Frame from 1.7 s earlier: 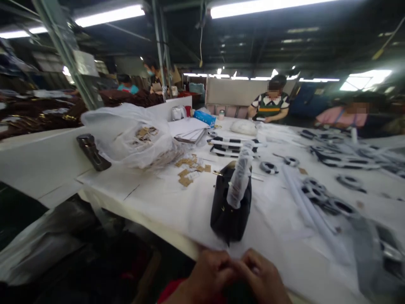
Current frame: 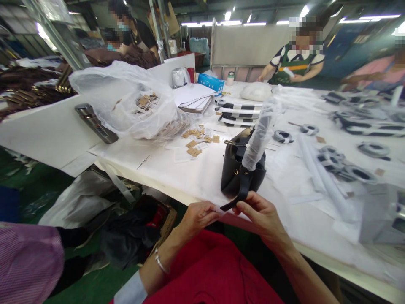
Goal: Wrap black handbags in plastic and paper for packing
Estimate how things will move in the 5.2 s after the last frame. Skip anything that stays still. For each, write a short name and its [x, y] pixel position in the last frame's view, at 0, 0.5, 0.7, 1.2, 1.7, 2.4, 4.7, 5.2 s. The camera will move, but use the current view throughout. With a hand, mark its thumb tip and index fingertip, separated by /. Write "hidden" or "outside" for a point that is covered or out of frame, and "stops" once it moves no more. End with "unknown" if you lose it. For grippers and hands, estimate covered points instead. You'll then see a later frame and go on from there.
small clear plastic sleeve: [215, 211] [217, 216] [216, 220] [218, 220] [218, 220] [218, 221] hidden hidden

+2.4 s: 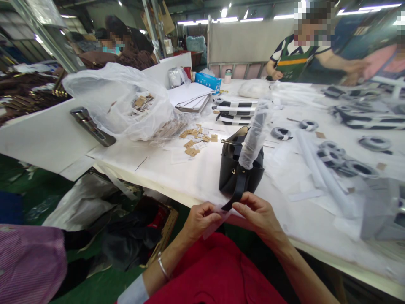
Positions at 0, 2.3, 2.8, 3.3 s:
small clear plastic sleeve: [216, 221] hidden hidden [237, 195]

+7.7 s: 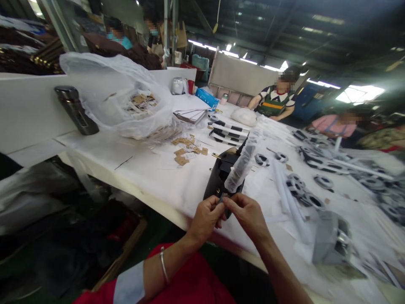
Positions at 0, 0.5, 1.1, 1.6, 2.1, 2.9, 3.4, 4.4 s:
black handbag with wrapped handle: [224, 179] [223, 180] [221, 182] [221, 182] [221, 182] [222, 184] [223, 182] [224, 187]
small clear plastic sleeve: [220, 211] [212, 227] [213, 228] [214, 225] [215, 215] [211, 216] [217, 219] [214, 218]
left hand: [227, 202]/[223, 211] [224, 205]/[225, 211] [226, 207]/[225, 217] [224, 207]/[222, 217] [219, 211]/[224, 212] [216, 205]/[216, 216] [221, 211]/[218, 222] [208, 250]/[204, 254]
right hand: [224, 197]/[231, 210] [225, 205]/[226, 211] [225, 207]/[223, 214] [225, 210]/[214, 209] [217, 210]/[215, 191] [230, 219]/[226, 217] [223, 204]/[221, 216] [212, 235]/[213, 242]

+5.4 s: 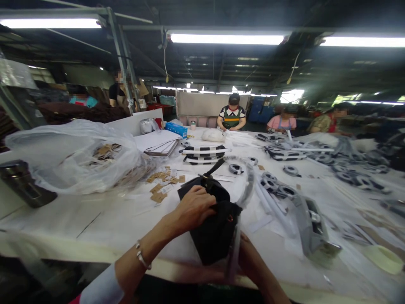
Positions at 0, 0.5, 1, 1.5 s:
black handbag with wrapped handle: [212, 221] [193, 232] [194, 223] [199, 218]
small clear plastic sleeve: [235, 249] [222, 275] [225, 218] [227, 201]
left hand: [214, 212]/[210, 209] [203, 202]/[204, 192] [187, 211]/[189, 207] [194, 217]/[195, 211]
right hand: [227, 230]/[220, 223] [247, 236]/[246, 228] [217, 245]/[205, 246] [216, 232]/[208, 211]

